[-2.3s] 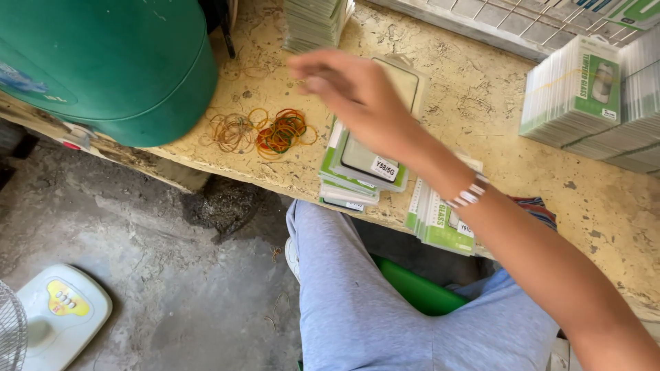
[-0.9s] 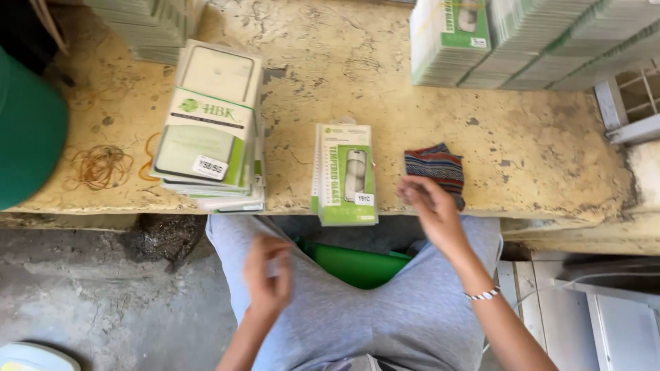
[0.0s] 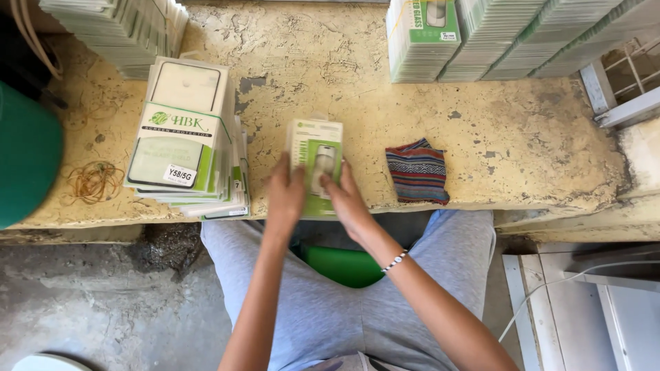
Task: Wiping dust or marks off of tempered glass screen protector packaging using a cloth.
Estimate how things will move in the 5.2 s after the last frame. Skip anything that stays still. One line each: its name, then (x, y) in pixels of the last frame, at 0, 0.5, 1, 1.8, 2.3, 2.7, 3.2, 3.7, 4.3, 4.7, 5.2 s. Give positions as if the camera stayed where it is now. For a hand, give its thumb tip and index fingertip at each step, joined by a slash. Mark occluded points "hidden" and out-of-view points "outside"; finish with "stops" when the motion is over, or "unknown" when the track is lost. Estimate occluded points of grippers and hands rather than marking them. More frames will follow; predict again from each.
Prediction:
striped cloth: (417, 172) (417, 172) (371, 177) (308, 84) (367, 142) (425, 122) (404, 136) (408, 159) (399, 159) (351, 236) (344, 200)
green and white tempered glass package: (317, 167) (288, 171) (289, 182) (300, 189) (359, 192) (391, 210) (382, 195) (380, 197) (377, 225) (351, 154) (363, 149)
small stack of green and white tempered glass packages: (315, 170) (293, 178) stops
left hand: (301, 166)/(287, 154) (284, 183)/(259, 157) (293, 202)/(259, 174) (248, 168)/(315, 155) (324, 176)/(367, 176) (354, 185)/(394, 189) (348, 172)/(387, 178) (344, 176)/(386, 182) (346, 184)/(385, 173) (294, 140)/(357, 133) (319, 130)/(382, 123)
right hand: (317, 174)/(332, 150) (319, 171)/(328, 148) (366, 180)/(368, 153) (302, 105)/(295, 65) (360, 169)/(360, 124) (428, 125)/(430, 97) (396, 171)/(396, 133) (389, 196)/(395, 167) (387, 173)/(380, 145) (341, 243)/(333, 222) (331, 222)/(318, 200)

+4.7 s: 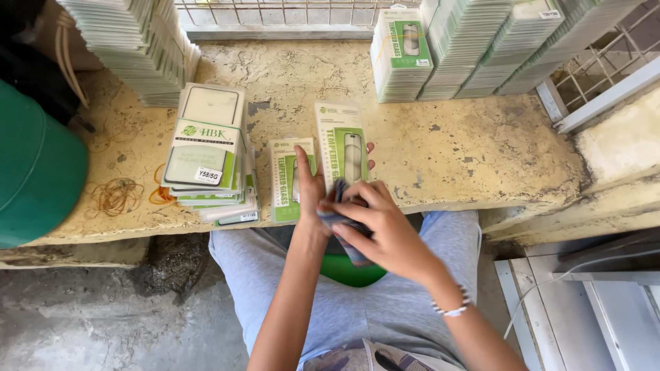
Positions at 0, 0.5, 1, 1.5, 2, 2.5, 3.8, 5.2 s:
striped cloth: (345, 218) (338, 190) (342, 187) (369, 109) (368, 182) (415, 171) (397, 119) (368, 164)
green and white tempered glass package: (342, 153) (352, 149) (340, 134) (369, 165) (334, 158) (342, 156) (350, 186) (355, 158)
left hand: (293, 143)/(346, 136) (314, 135)/(367, 128) (299, 124)/(364, 121) (333, 151)/(372, 154) (322, 149)/(332, 148) (335, 158)/(325, 141) (362, 174)/(358, 145) (356, 173)/(364, 133)
right hand: (337, 227)/(329, 210) (327, 213)/(315, 192) (345, 195)/(319, 177) (375, 128)/(353, 108) (369, 185)/(364, 154) (431, 172)/(438, 142) (390, 115)/(401, 81) (370, 181)/(350, 155)

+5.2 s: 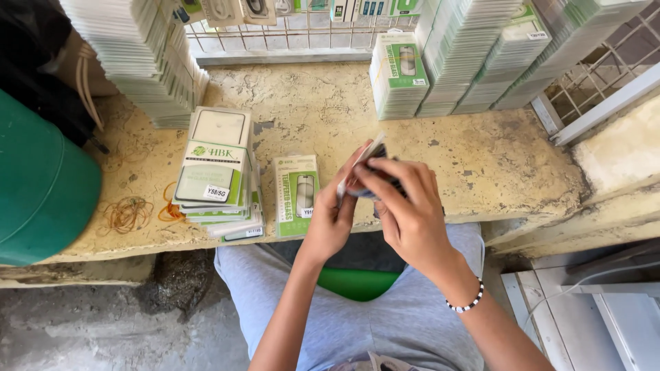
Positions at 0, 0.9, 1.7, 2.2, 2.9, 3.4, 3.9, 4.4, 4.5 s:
striped cloth: (371, 175) (420, 170) (342, 181) (347, 193) (337, 222) (375, 195) (359, 184) (386, 209) (383, 211)
green and white tempered glass package: (359, 170) (365, 188) (359, 186) (337, 196) (334, 186) (362, 203) (347, 186) (336, 191) (342, 193)
left hand: (360, 184)/(367, 146) (362, 194)/(369, 160) (291, 166)/(332, 147) (310, 159)/(353, 154) (304, 170)/(341, 159) (339, 163)/(380, 170) (337, 152)/(363, 144) (317, 174)/(339, 155) (326, 177)/(338, 160)
right hand: (374, 191)/(354, 168) (420, 156)/(409, 133) (325, 203)/(307, 177) (341, 211)/(330, 179) (323, 246)/(313, 209) (371, 189)/(376, 153) (352, 197)/(343, 176) (374, 216)/(362, 195) (371, 216)/(361, 195)

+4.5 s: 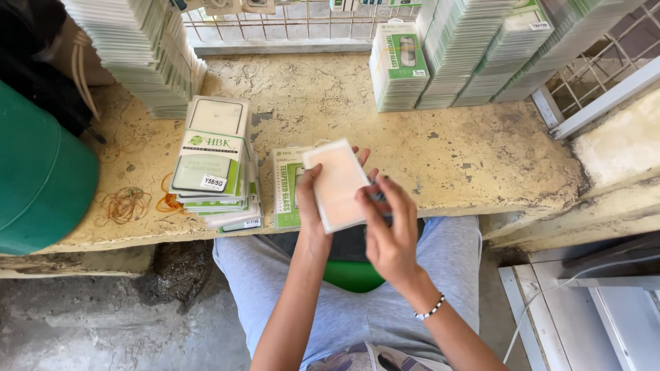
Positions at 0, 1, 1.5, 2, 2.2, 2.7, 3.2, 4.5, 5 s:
striped cloth: (379, 204) (367, 169) (370, 163) (367, 208) (402, 212) (415, 213) (357, 211) (414, 207) (473, 189)
green and white tempered glass package: (338, 185) (352, 224) (364, 214) (355, 178) (364, 188) (354, 191) (351, 190) (391, 177) (456, 172)
left hand: (322, 170)/(334, 152) (343, 200)/(349, 189) (307, 172)/(356, 161) (355, 170)/(349, 132) (357, 181)/(337, 161) (329, 177)/(356, 173) (313, 193)/(363, 182) (368, 168)/(372, 158) (449, 179)/(436, 164)
right hand: (367, 209)/(357, 188) (370, 184)/(344, 171) (341, 177)/(336, 144) (347, 223)/(369, 179) (391, 203)/(397, 175) (439, 204)/(457, 158) (372, 195)/(375, 160) (416, 194)/(425, 172) (483, 176)/(487, 171)

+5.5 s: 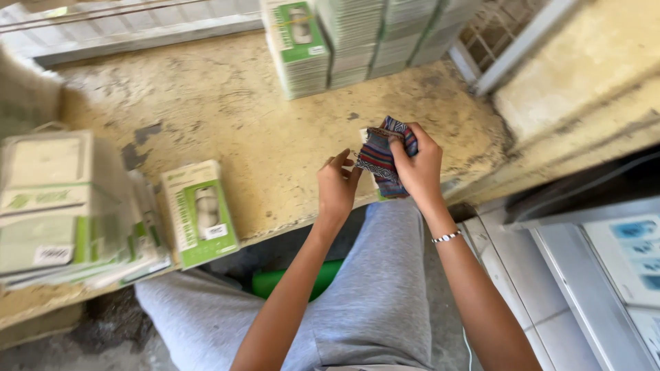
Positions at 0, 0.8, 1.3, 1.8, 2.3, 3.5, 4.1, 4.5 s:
striped cloth: (386, 155) (220, 219) (246, 200) (271, 147) (286, 36) (284, 108) (302, 117) (362, 236)
green and white tempered glass package: (200, 213) (198, 204) (207, 178) (263, 134) (274, 149) (288, 189) (287, 193) (282, 228)
left hand: (359, 166)/(348, 151) (185, 219)/(180, 221) (198, 196)/(166, 177) (230, 137)/(248, 110) (224, 148)/(282, 122) (250, 191)/(293, 174) (247, 184)/(290, 174) (239, 220)/(289, 200)
right hand: (390, 140)/(393, 137) (216, 208)/(220, 210) (242, 187)/(237, 172) (279, 142)/(258, 100) (288, 62)/(265, 9) (283, 129)/(269, 102) (300, 121)/(289, 100) (360, 236)/(355, 211)

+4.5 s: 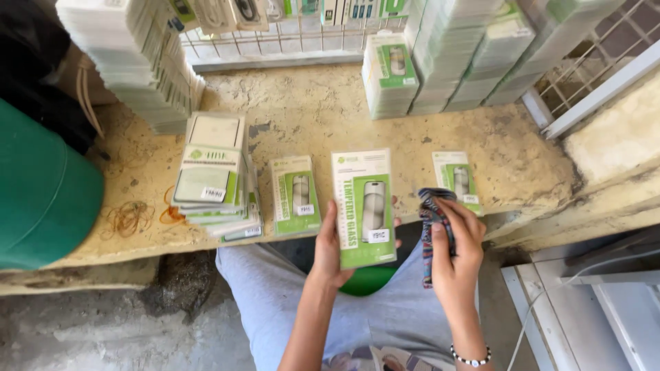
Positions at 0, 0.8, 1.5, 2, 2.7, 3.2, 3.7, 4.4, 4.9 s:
striped cloth: (435, 225) (367, 133) (318, 216) (335, 202) (338, 178) (331, 201) (324, 247) (362, 210) (340, 194)
green and white tempered glass package: (364, 207) (360, 201) (331, 178) (334, 176) (334, 178) (326, 186) (325, 193) (327, 186) (347, 177)
left hand: (333, 193)/(371, 187) (328, 186)/(369, 193) (295, 180)/(342, 175) (300, 170)/(354, 172) (312, 184)/(340, 189) (282, 176)/(329, 171) (307, 178)/(324, 180) (292, 168)/(335, 157) (316, 178)/(354, 177)
right hand: (433, 225)/(432, 201) (362, 149)/(355, 122) (319, 240)/(305, 218) (335, 225)/(319, 207) (343, 196)/(330, 185) (333, 224)/(316, 210) (332, 262)/(315, 254) (360, 214)/(354, 183) (328, 215)/(322, 184)

